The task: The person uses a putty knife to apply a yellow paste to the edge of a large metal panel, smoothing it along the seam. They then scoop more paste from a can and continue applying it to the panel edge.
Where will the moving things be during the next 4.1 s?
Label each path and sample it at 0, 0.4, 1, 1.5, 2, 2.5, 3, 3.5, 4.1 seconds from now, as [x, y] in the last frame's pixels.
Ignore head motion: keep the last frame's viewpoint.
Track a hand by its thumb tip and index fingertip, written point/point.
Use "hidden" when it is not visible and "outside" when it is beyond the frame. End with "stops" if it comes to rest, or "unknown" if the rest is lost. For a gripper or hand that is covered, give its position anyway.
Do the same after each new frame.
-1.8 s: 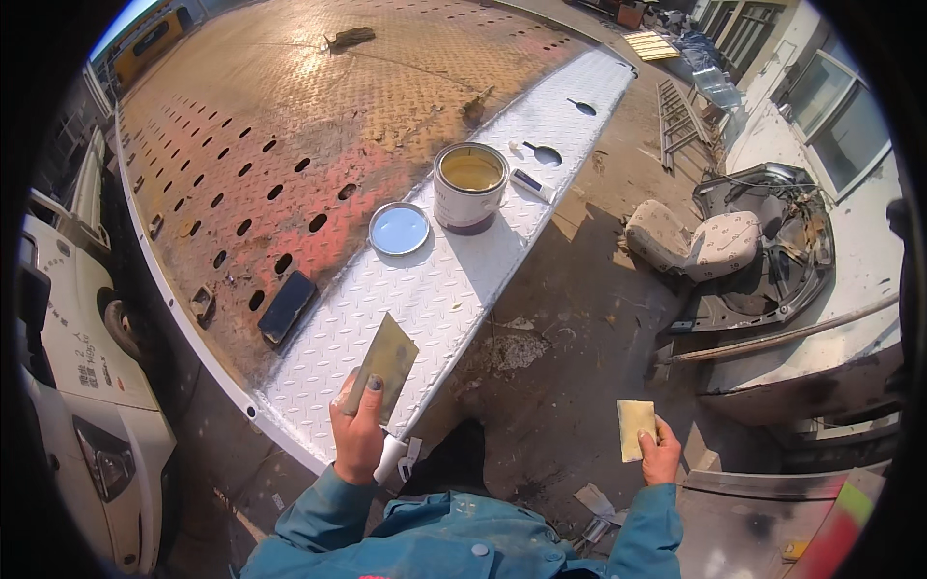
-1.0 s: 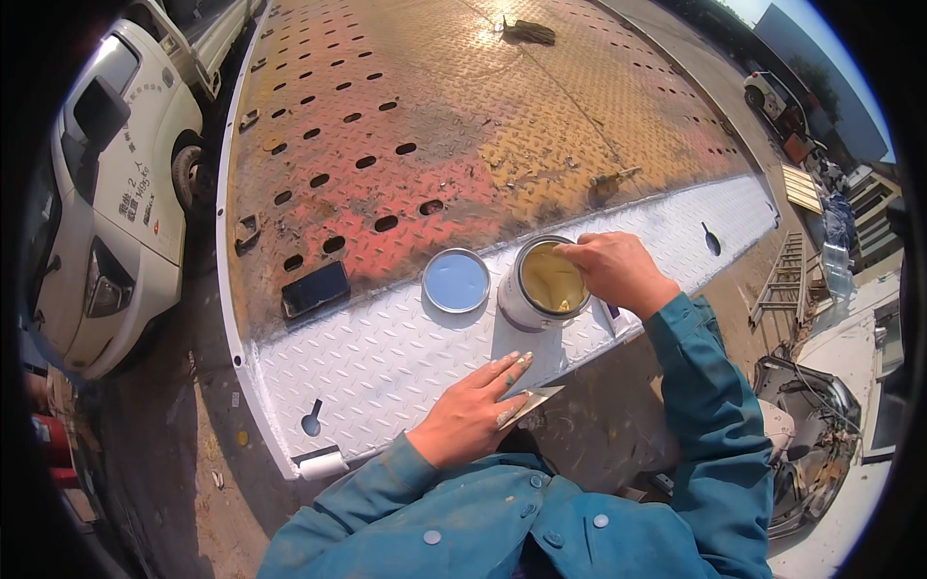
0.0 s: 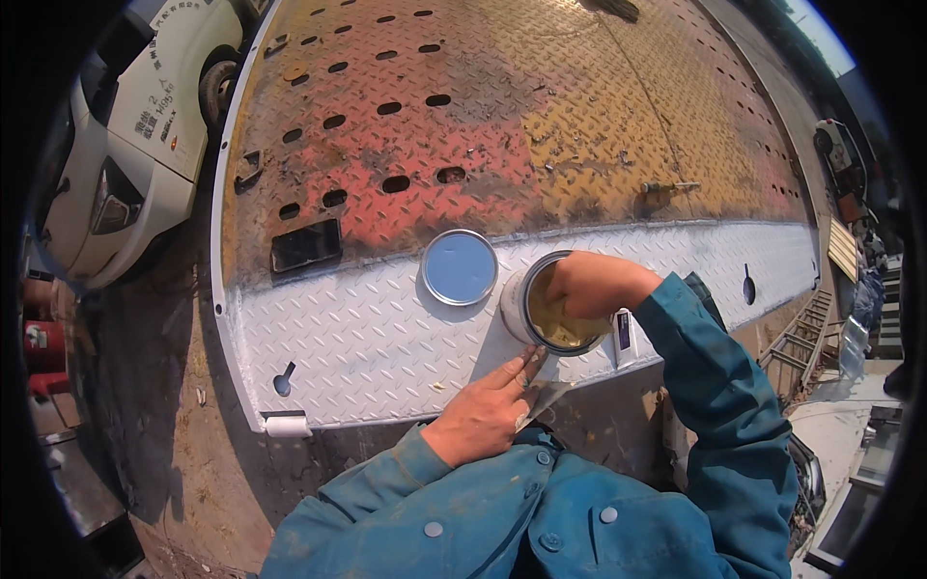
large metal putty scraper: [542, 401] [539, 399] [494, 374] [504, 355] [483, 371] [425, 366] [400, 375] [419, 367] [475, 349]
small yellowish putty spreader: [562, 311] [572, 324] [614, 317] [564, 322] [563, 359] [598, 292] [551, 295] [556, 313] [619, 305]
left hand: [515, 415]/[527, 393] [516, 417]/[520, 395] [491, 404]/[501, 374] [476, 355]/[517, 322] [446, 365]/[493, 332] [383, 377]/[417, 340] [363, 386]/[393, 354] [382, 370]/[414, 342] [445, 349]/[476, 323]
right hand: [570, 308]/[560, 305] [568, 312]/[552, 295] [624, 316]/[625, 279] [573, 361]/[574, 345] [579, 383]/[564, 385] [611, 302]/[597, 280] [562, 303]/[542, 293] [563, 298]/[554, 288] [638, 316]/[648, 275]

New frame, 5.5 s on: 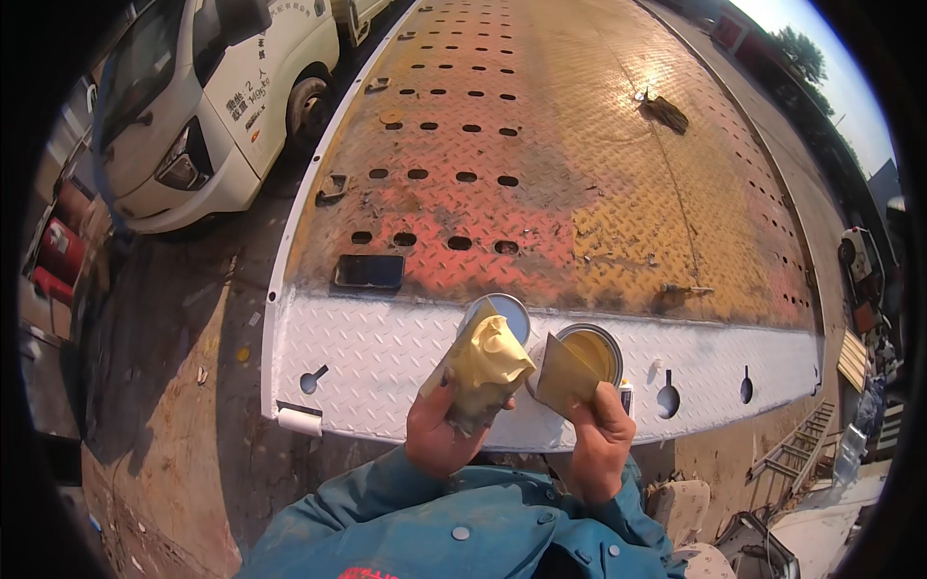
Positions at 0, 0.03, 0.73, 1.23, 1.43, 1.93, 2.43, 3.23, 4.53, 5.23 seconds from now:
large metal putty scraper: [478, 368] [469, 368] [411, 388] [376, 388] [371, 384] [368, 359] [398, 354] [385, 363] [618, 444] [630, 456]
small yellowish putty spreader: [566, 379] [567, 375] [474, 356] [396, 339] [393, 340] [393, 315] [432, 317] [419, 322] [659, 414] [666, 428]
round metal can lid: [504, 316] [504, 316] [504, 316] [490, 321] [483, 333] [562, 344] [579, 367] stops
white hardener tube: [626, 401] [626, 401] [626, 401] [626, 401] [626, 401] [626, 401] [626, 401] hidden [654, 492] [638, 510]
left hand: [445, 376]/[483, 348] [437, 377]/[473, 347] [382, 392]/[409, 366] [352, 391]/[372, 374] [346, 388]/[366, 369] [340, 363]/[362, 344] [369, 351]/[396, 338] [352, 359]/[380, 343] [604, 440]/[614, 429] [620, 467]/[621, 448]
right hand: [571, 404]/[570, 376] [574, 396]/[574, 369] [487, 365]/[476, 353] [471, 330]/[503, 289] [464, 341]/[496, 292] [571, 364]/[574, 348] [534, 402]/[570, 364] [598, 317]/[622, 276] [677, 480]/[663, 471] [657, 496]/[645, 493]

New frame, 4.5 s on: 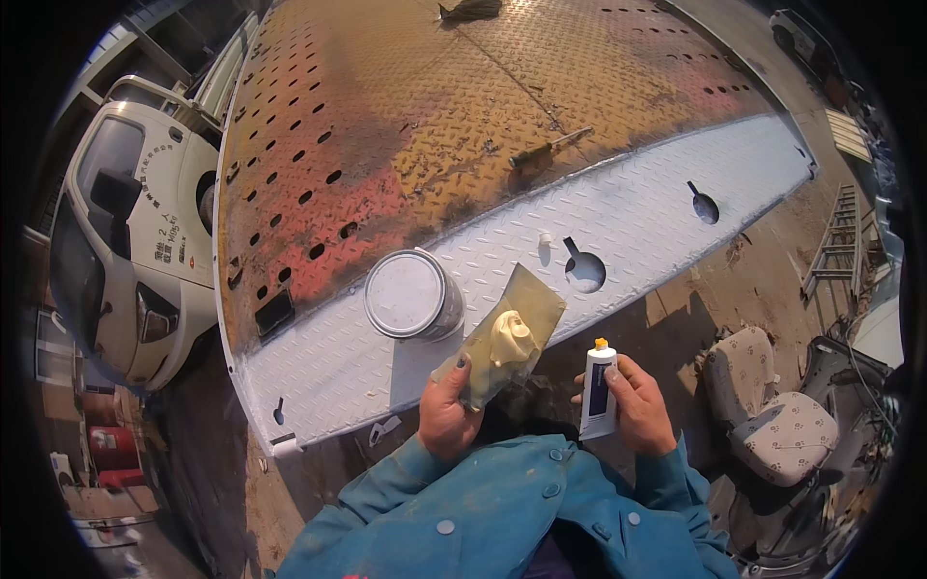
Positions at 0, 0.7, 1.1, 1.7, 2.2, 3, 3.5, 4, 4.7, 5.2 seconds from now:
large metal putty scraper: [492, 355] [507, 363] [498, 364] [502, 357] [471, 351] [660, 307] [792, 269] [829, 243] [839, 196] [860, 177]
small yellowish putty spreader: [533, 300] [544, 312] [532, 312] [535, 304] [502, 279] [739, 321] [813, 323] [832, 281] [864, 213] [870, 190]
white hardener tube: [598, 391] [557, 424] [548, 421] [552, 420] [542, 290] [527, 289] [527, 289] hidden hidden hidden
left hand: [458, 358]/[484, 340] [487, 381]/[500, 358] [483, 385]/[494, 360] [475, 377]/[492, 355] [435, 355]/[463, 332] [645, 288]/[660, 292] [792, 259]/[789, 269] [830, 236]/[826, 242] [831, 177]/[835, 191] [860, 172]/[856, 175]
right hand: [606, 368]/[591, 361] [556, 402]/[551, 401] [548, 400]/[542, 402] [552, 397]/[546, 400] [546, 280]/[547, 271] [740, 344]/[747, 314] [809, 349]/[822, 323] [835, 304]/[840, 281] [861, 226]/[863, 206] [871, 203]/[872, 188]

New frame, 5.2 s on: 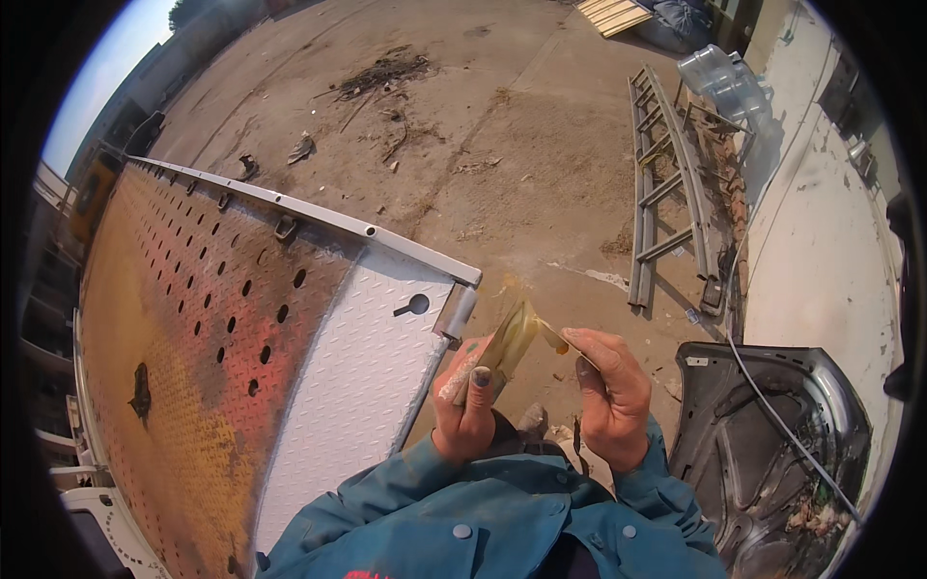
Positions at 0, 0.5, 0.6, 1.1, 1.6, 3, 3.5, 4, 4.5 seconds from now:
large metal putty scraper: [501, 350] [549, 171] [569, 156] [552, 96] [547, 67] [543, 72] [553, 94] [524, 92] [548, 73]
small yellowish putty spreader: [562, 343] [623, 158] [628, 116] [581, 75] [559, 70] [552, 75] [547, 66] [550, 95] [545, 67]
left hand: [478, 365]/[497, 337] [521, 171]/[546, 171] [529, 152]/[557, 152] [527, 91]/[545, 93] [554, 62]/[539, 69] [553, 68]/[533, 73] [535, 97]/[535, 99] [521, 91]/[508, 103] [559, 68]/[535, 78]
right hand: [573, 380]/[561, 347] [639, 175]/[628, 150] [638, 134]/[629, 112] [594, 94]/[576, 74] [575, 80]/[561, 65] [567, 80]/[552, 69] [563, 71]/[545, 60] [573, 106]/[557, 94] [554, 67]/[539, 64]

